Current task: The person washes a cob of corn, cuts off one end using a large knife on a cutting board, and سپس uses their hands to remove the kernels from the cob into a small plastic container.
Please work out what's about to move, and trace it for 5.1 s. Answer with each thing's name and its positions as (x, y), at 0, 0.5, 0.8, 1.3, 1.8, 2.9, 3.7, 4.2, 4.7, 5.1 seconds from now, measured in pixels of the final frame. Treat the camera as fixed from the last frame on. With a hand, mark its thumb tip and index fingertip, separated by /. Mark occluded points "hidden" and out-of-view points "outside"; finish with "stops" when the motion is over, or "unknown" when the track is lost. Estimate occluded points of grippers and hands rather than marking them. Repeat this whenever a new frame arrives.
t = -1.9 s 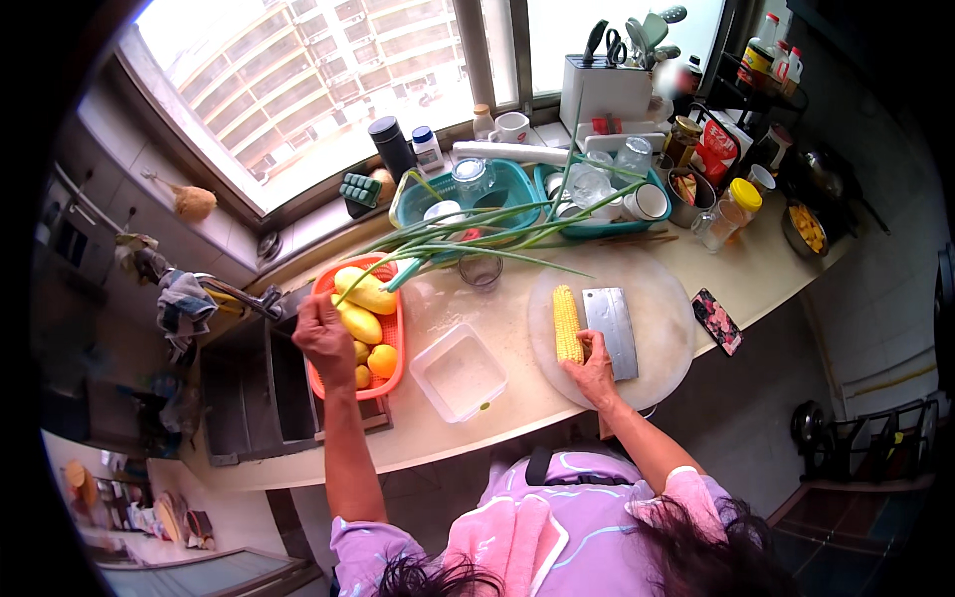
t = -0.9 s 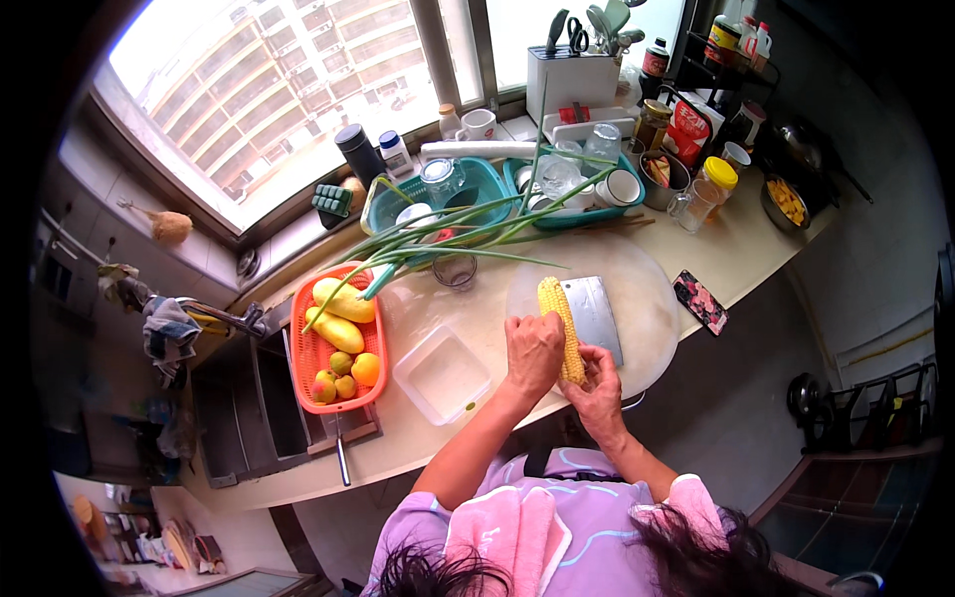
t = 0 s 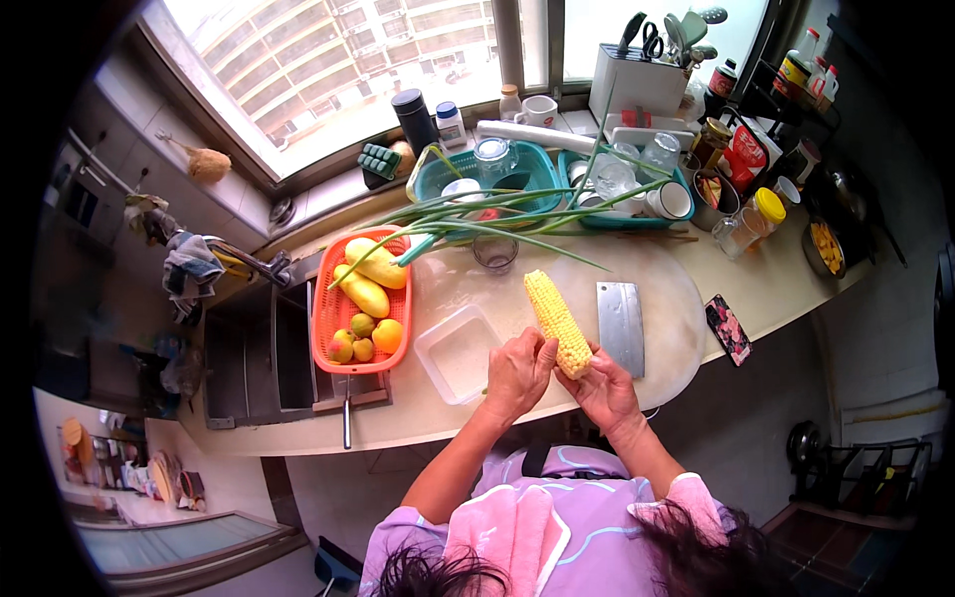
yellow corn cob: (558, 322) (565, 323) (544, 319) (515, 325) (506, 331) (407, 391) (333, 476) (340, 462) (290, 463) (232, 453)
left hand: (556, 339)/(541, 349) (494, 332)/(489, 348) (292, 338)/(257, 303) (511, 346)/(503, 339) (234, 351)/(200, 314) (378, 385)/(405, 346) (314, 474)/(324, 436) (311, 458)/(332, 420) (269, 461)/(289, 436) (221, 445)/(230, 428)
right hand: (594, 359)/(575, 339) (595, 362)/(586, 340) (577, 361)/(567, 336) (553, 366)/(540, 341) (528, 387)/(536, 347) (452, 376)/(452, 369) (259, 372)/(261, 353) (299, 424)/(300, 422) (202, 391)/(215, 391) (233, 390)/(238, 384)

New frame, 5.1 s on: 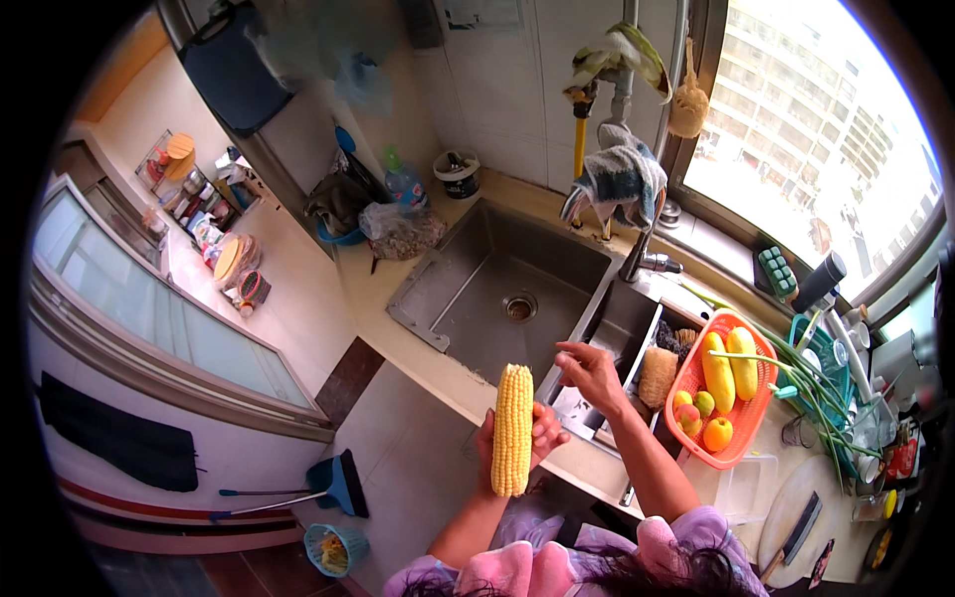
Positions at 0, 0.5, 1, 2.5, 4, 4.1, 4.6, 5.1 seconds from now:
yellow corn cob: (512, 430) (517, 390) (518, 356) (458, 332) (422, 355) (419, 356) (472, 330) (526, 340)
left hand: (490, 400)/(541, 403) (495, 363)/(546, 365) (509, 331)/(546, 333) (433, 311)/(484, 290) (397, 340)/(431, 313) (394, 345)/(428, 319) (465, 309)/(499, 295) (504, 316)/(547, 312)
right hand: (560, 352)/(553, 341) (539, 328)/(537, 327) (570, 316)/(565, 323) (528, 325)/(530, 315) (534, 325)/(541, 309) (534, 324)/(550, 311) (552, 327)/(560, 318) (535, 326)/(548, 321)

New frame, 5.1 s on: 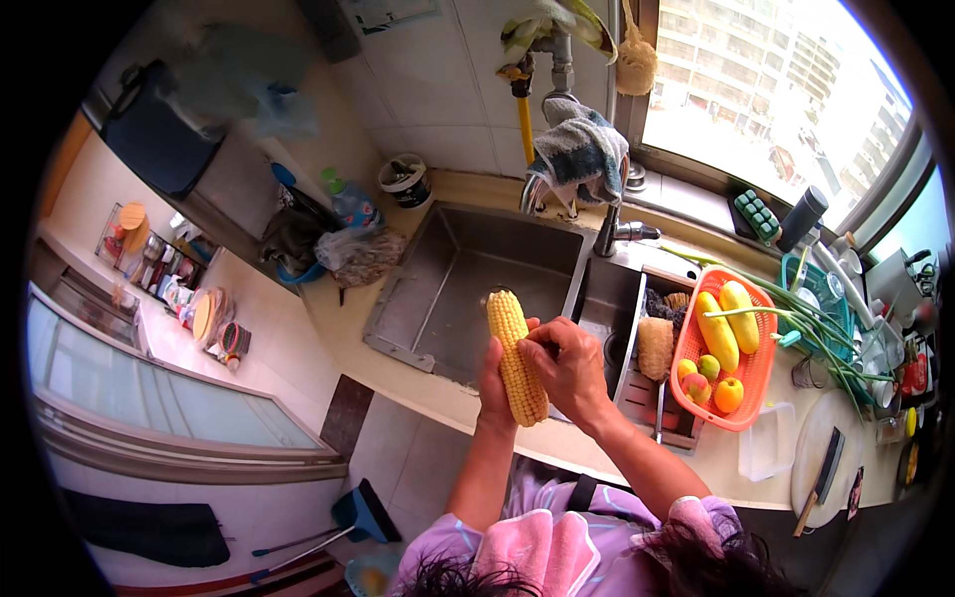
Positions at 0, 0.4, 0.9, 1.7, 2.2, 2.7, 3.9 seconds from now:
yellow corn cob: (516, 358) (504, 361) (511, 363) (512, 338) (557, 362) (706, 417) (810, 458)
left hand: (488, 338)/(533, 323) (468, 347)/(505, 330) (483, 351)/(512, 334) (532, 339)/(467, 309) (512, 311)/(503, 320) (672, 392)/(661, 369) (814, 446)/(809, 443)
right hand: (523, 344)/(535, 336) (553, 304)/(552, 289) (531, 315)/(536, 319) (525, 377)/(520, 327) (571, 394)/(553, 370) (719, 453)/(694, 414) (804, 516)/(821, 496)

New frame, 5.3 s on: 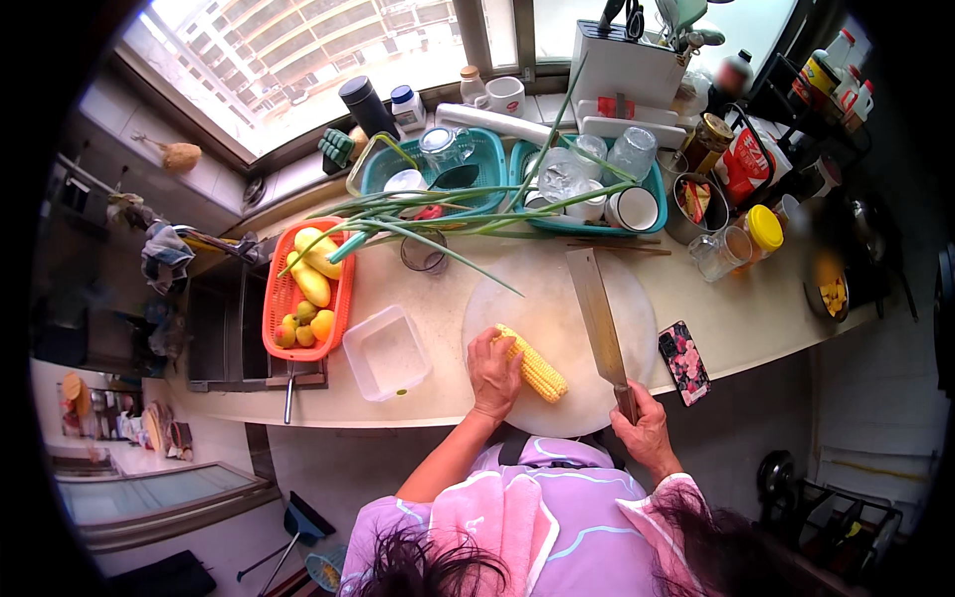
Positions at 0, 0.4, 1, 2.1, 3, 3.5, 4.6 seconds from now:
cleaver with wooden handle: (598, 321) (570, 362) (557, 384) (551, 378) (535, 389) (539, 394) (555, 390)
left hand: (516, 353)/(506, 335) (521, 368)/(520, 357) (528, 376)/(526, 362) (526, 378)/(525, 363) (513, 383)/(524, 369) stops
right hand: (612, 409)/(617, 385) (604, 421)/(613, 416) (592, 440)/(601, 431) (591, 434)/(604, 428) (578, 449)/(590, 440) (574, 448)/(588, 443) (587, 453)/(599, 449)

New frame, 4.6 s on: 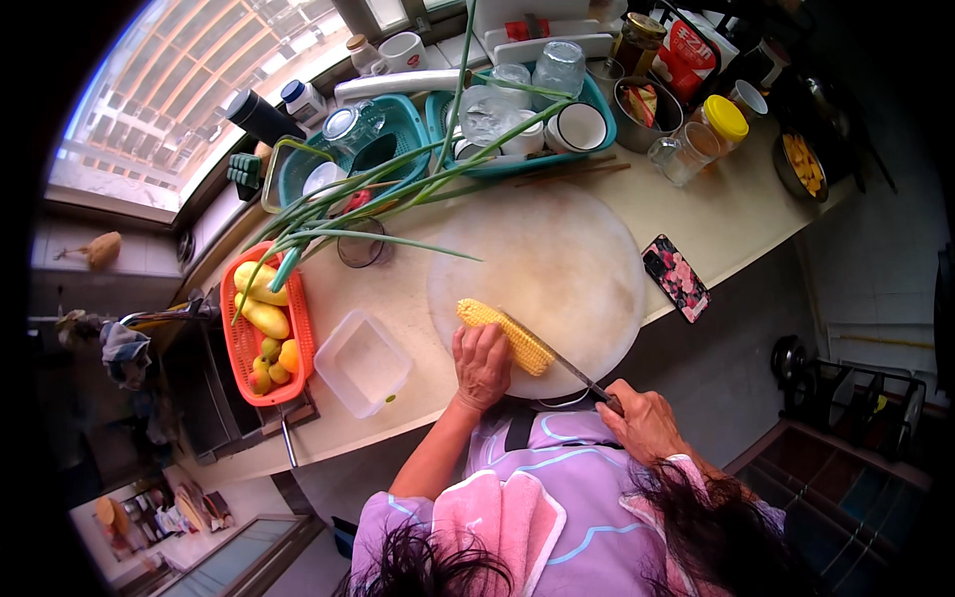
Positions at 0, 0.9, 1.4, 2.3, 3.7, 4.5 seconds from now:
yellow corn cob: (506, 336) (501, 330) (496, 326) (483, 323) (477, 330) (498, 327)
cleaver with wooden handle: (549, 349) (534, 345) (525, 339) (516, 331) (513, 325) (508, 336)
left hand: (507, 352)/(505, 333) (509, 357)/(507, 338) (507, 358)/(509, 339) (506, 353)/(502, 331) (495, 345)/(495, 328) (488, 344)/(464, 328)
right hand: (603, 406)/(615, 398) (597, 398)/(610, 388) (586, 387)/(599, 381) (577, 371)/(591, 373) (571, 366)/(585, 369) (584, 354)/(593, 353)

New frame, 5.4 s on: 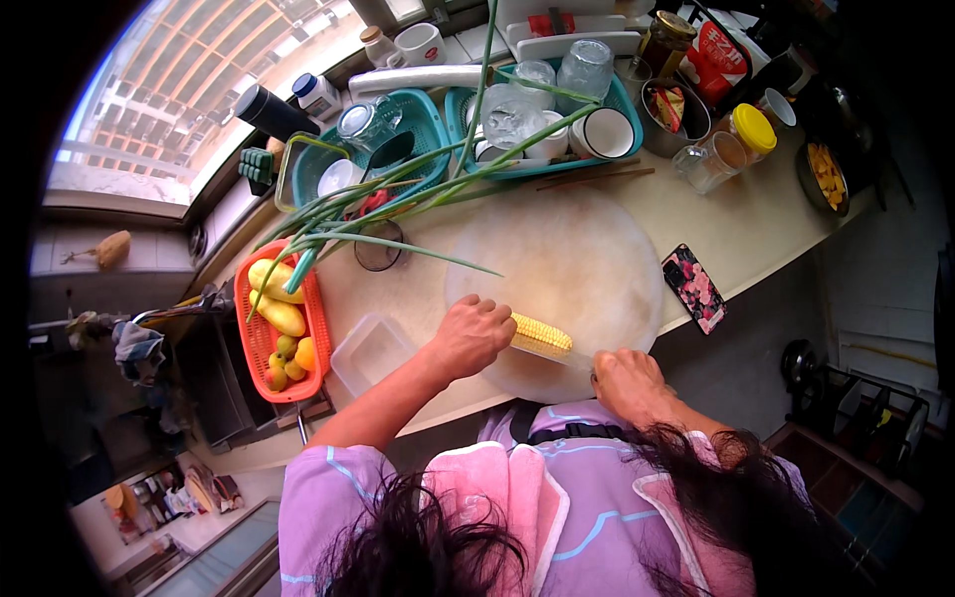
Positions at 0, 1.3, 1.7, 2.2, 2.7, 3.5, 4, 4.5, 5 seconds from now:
yellow corn cob: (525, 331) (531, 391) (531, 391) (531, 391) (531, 391) (531, 391) (548, 408) (457, 430) (336, 441)
cleaver with wooden handle: (540, 351) (563, 312) (558, 333) (561, 314) (593, 283) (590, 246) stops
clear square plastic container: (375, 355) (375, 355) (375, 355) (375, 355) (375, 355) (409, 348) stops
left hand: (499, 330)/(496, 330) (520, 314)/(508, 300) (522, 323)/(515, 313) (520, 359)/(493, 324) (521, 303)/(525, 303) (486, 358)/(459, 329) (512, 381)/(516, 362) (439, 394)/(434, 386) (378, 392)/(366, 386)
right hand: (601, 372)/(609, 372) (622, 326)/(624, 323) (618, 334)/(623, 333) (621, 341)/(633, 339) (613, 352)/(624, 357) (601, 309)/(601, 291) (578, 308)/(574, 308) (566, 303)/(564, 301) (568, 320)/(571, 308)

